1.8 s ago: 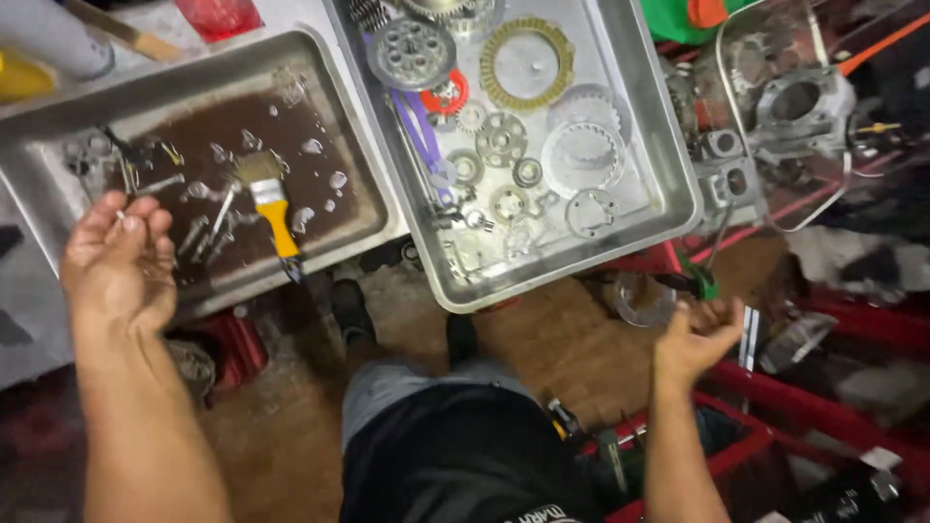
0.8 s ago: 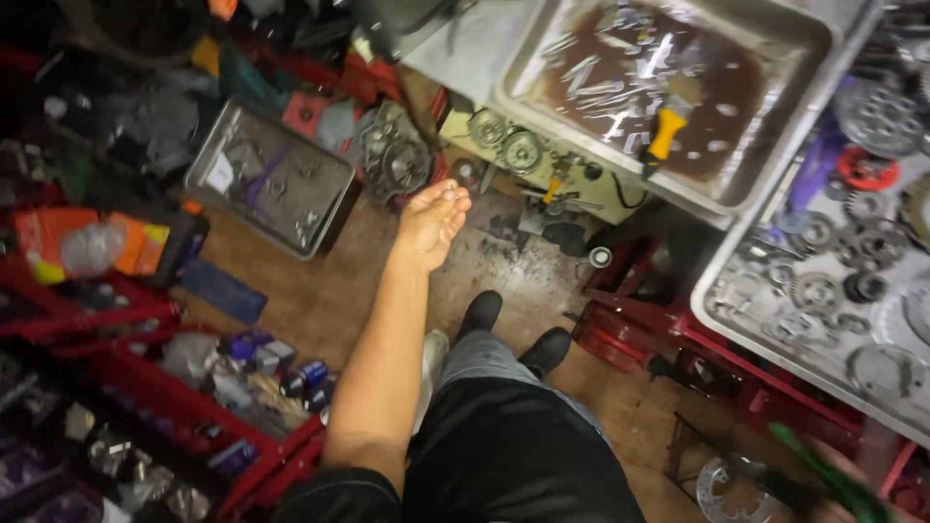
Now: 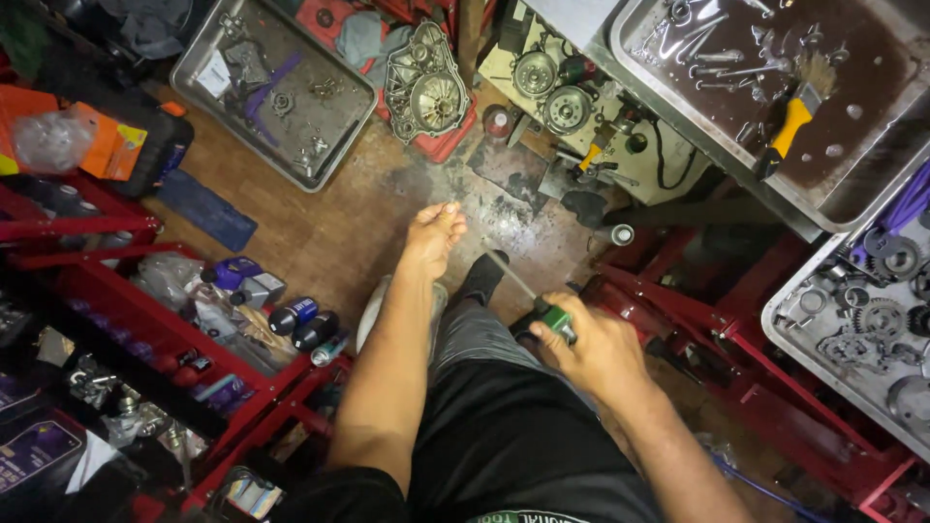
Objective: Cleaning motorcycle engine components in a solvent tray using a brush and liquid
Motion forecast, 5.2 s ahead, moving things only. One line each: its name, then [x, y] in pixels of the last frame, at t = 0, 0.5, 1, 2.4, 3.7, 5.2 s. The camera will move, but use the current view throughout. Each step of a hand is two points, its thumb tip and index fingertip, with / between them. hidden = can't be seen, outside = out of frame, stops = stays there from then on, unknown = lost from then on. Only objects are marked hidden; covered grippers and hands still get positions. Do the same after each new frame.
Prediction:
green air blow gun: [546, 312] [544, 304] [545, 302] [608, 292] outside hidden
small metal bolt: [452, 209] [443, 200] [438, 201] [485, 191] [783, 294] hidden
left hand: [454, 203]/[456, 205] [449, 195]/[451, 194] [443, 196]/[446, 195] [485, 194]/[489, 192] [766, 313]/[754, 315] [386, 303]/[376, 295]
right hand: [537, 327]/[549, 301] [531, 319]/[538, 292] [531, 318]/[539, 292] [597, 305]/[606, 284] outside unknown

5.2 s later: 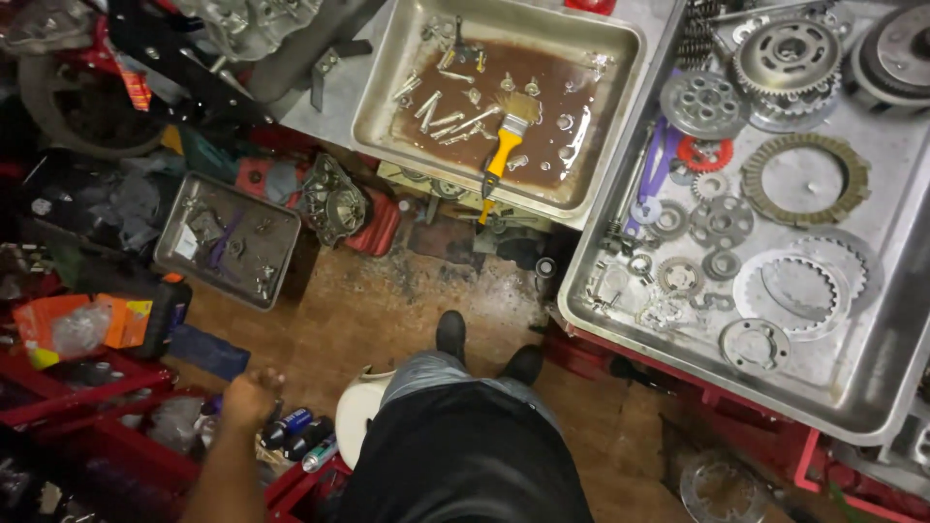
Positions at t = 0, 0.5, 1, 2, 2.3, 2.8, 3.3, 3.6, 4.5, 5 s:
yellow-handled paintbrush: [509, 139] [509, 139] [509, 139] [509, 139] [501, 139] [526, 135] [547, 138] [553, 141] [572, 135] [559, 142]
handful of metal nuts and washers: [437, 35] [437, 35] [437, 35] [437, 35] [437, 35] [437, 35] [437, 35] [432, 22] [471, 85] [434, 81]
left hand: [279, 388]/[275, 384] [289, 338]/[282, 330] [336, 144]/[337, 125] [408, 80]/[410, 86] [410, 82]/[410, 89] [416, 70]/[424, 41] [417, 38]/[420, 27] [427, 36]/[424, 25] [473, 97]/[478, 95] [437, 77]/[436, 81]

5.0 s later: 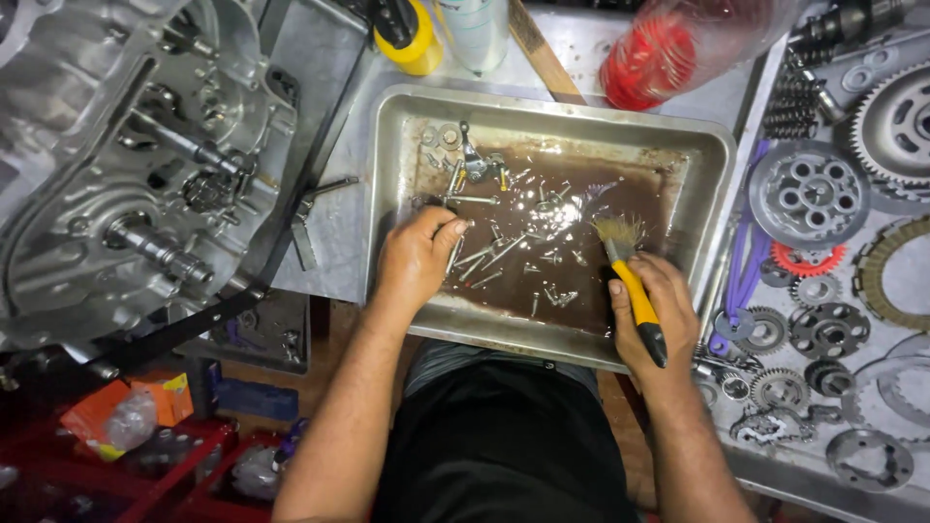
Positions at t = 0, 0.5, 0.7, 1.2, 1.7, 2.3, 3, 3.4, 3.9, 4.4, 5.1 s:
yellow-handled paintbrush: [631, 282] [623, 279] [621, 275] [574, 281] [558, 268] [627, 253] [579, 244] [527, 277] [543, 267] [578, 238] [563, 255]
handful of metal nuts and washers: [456, 222] [462, 137] [465, 131] [510, 245] [500, 242] [416, 111] [471, 240] [477, 252] [491, 234] [448, 152] [483, 223]
left hand: [461, 224]/[459, 223] [490, 177]/[496, 150] [498, 176]/[493, 167] [511, 259]/[533, 232] [512, 250]/[512, 241] [438, 138]/[437, 129] [489, 253]/[491, 239] [497, 265]/[503, 240] [502, 240]/[511, 218] [472, 164]/[458, 155] [499, 243]/[517, 205]
right hand: [615, 281]/[629, 268] [607, 281]/[618, 266] [606, 276]/[617, 265] [554, 282]/[563, 269] [538, 277]/[543, 263] [603, 256]/[613, 247] [565, 255]/[566, 245] [501, 286]/[497, 276] [523, 266]/[523, 256] [563, 243]/[565, 235] [537, 257]/[538, 238]

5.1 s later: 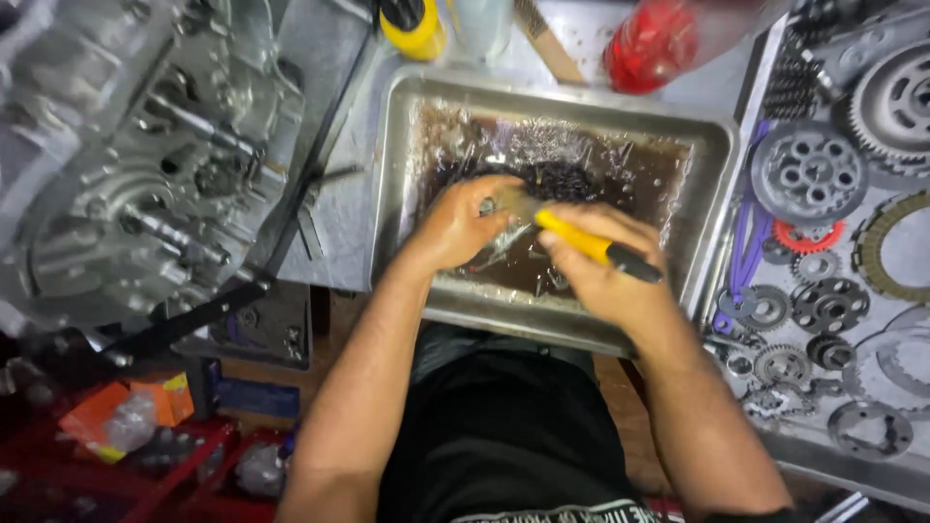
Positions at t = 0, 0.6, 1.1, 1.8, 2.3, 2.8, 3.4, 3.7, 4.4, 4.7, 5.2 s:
yellow-handled paintbrush: [570, 232] [546, 247] [546, 240] [511, 241] [526, 189] [546, 192] [568, 206] [555, 230] [518, 249] [504, 243] [508, 246]
handful of metal nuts and washers: [488, 206] [486, 230] [484, 227] [463, 201] [471, 190] [455, 191] [426, 216] [445, 237] [465, 223] stops
left hand: [505, 225]/[522, 187] [509, 248]/[511, 217] [486, 213]/[499, 214] [466, 176]/[472, 181] [487, 194]/[483, 183] [470, 202]/[472, 186] [431, 239]/[433, 240] [461, 248]/[448, 241] [487, 237]/[472, 212] [490, 235]/[496, 208] [482, 224]/[492, 200]
right hand: [545, 233]/[546, 214] [531, 259]/[535, 251] [529, 246]/[532, 232] [501, 248]/[508, 233] [503, 199]/[505, 183] [528, 205]/[533, 190] [557, 211]/[562, 204] [537, 236]/[545, 223] [509, 252]/[506, 237] stops

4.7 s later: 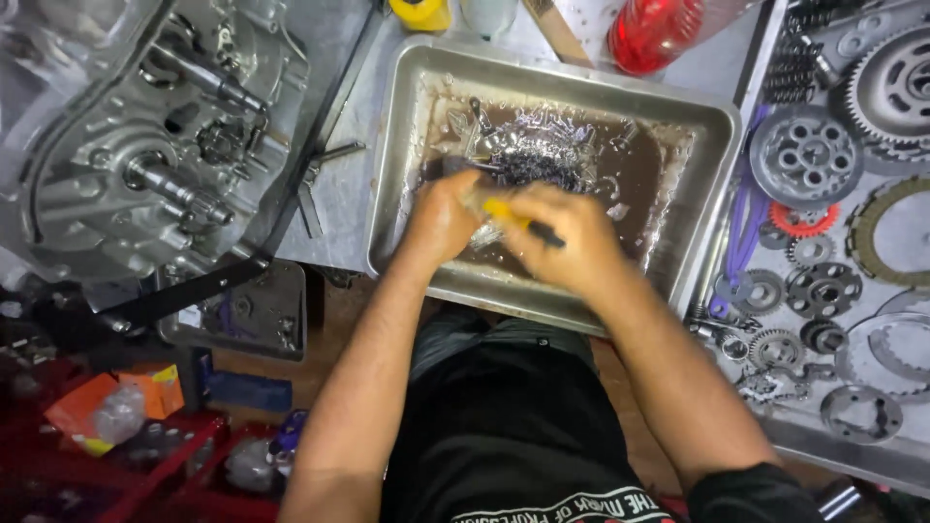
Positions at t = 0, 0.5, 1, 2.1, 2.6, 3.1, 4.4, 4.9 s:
yellow-handled paintbrush: [507, 215] [511, 220] [540, 192] [559, 163] [513, 202] [516, 218] [503, 262] [501, 212]
handful of metal nuts and washers: [468, 198] [471, 197] [446, 168] [464, 184] [475, 189] [479, 186] [445, 173] [461, 194]
left hand: [491, 215]/[498, 188] [483, 204]/[494, 179] [461, 162]/[461, 155] [489, 191]/[489, 168] [498, 205]/[497, 177] [493, 208]/[499, 187] [421, 149]/[437, 154] [453, 163]/[463, 162]
right hand: [501, 221]/[505, 213] [505, 225]/[505, 214] [532, 207]/[537, 200] [546, 181]/[550, 166] [507, 217]/[511, 202] [502, 223]/[505, 207] [496, 261]/[496, 245] [492, 219]/[494, 208]

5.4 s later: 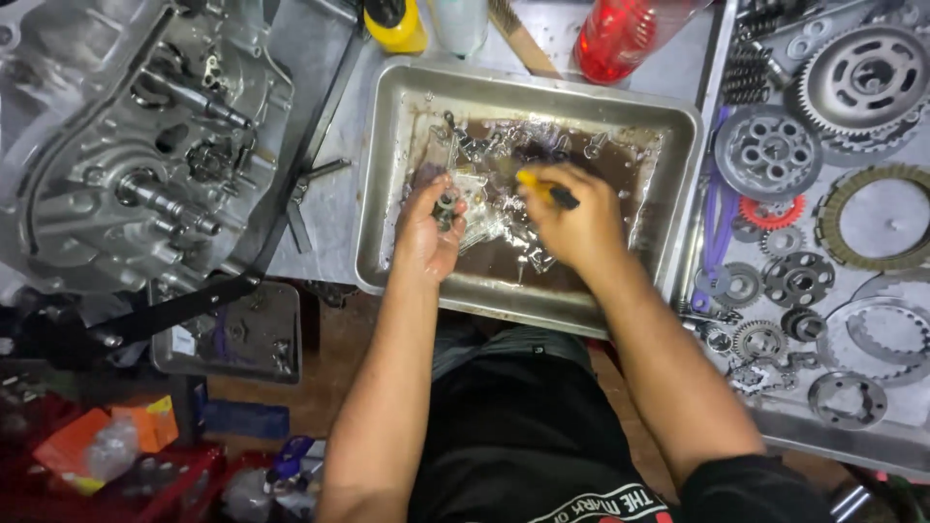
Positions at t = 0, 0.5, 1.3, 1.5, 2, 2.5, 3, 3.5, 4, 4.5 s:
yellow-handled paintbrush: [532, 182] [515, 206] [543, 176] [539, 189] [526, 201] [509, 227] [542, 288] stops
clear plastic bottle of red liquid: [632, 32] [632, 32] [632, 32] [632, 32] [632, 32] [632, 32] [632, 32] outside [515, 287] [453, 320]
handful of metal nuts and washers: [445, 208] [448, 210] [437, 171] [446, 146] [472, 185] [469, 212] [447, 204] [442, 191] [486, 198] [488, 201]
left hand: [444, 179]/[443, 177] [438, 176]/[437, 172] [467, 171]/[450, 174] [455, 162]/[462, 152] [480, 203]/[478, 180] [484, 226]/[486, 208] [435, 172]/[456, 167] [426, 170]/[449, 151] [482, 171]/[499, 152] [489, 173]/[507, 160]
right hand: [520, 199]/[523, 187] [500, 211]/[508, 203] [535, 188]/[535, 177] [530, 200]/[531, 190] [518, 205]/[518, 185] [505, 234]/[505, 213] [577, 266]/[560, 251] outside [593, 282]/[585, 209] [571, 309]/[565, 230]

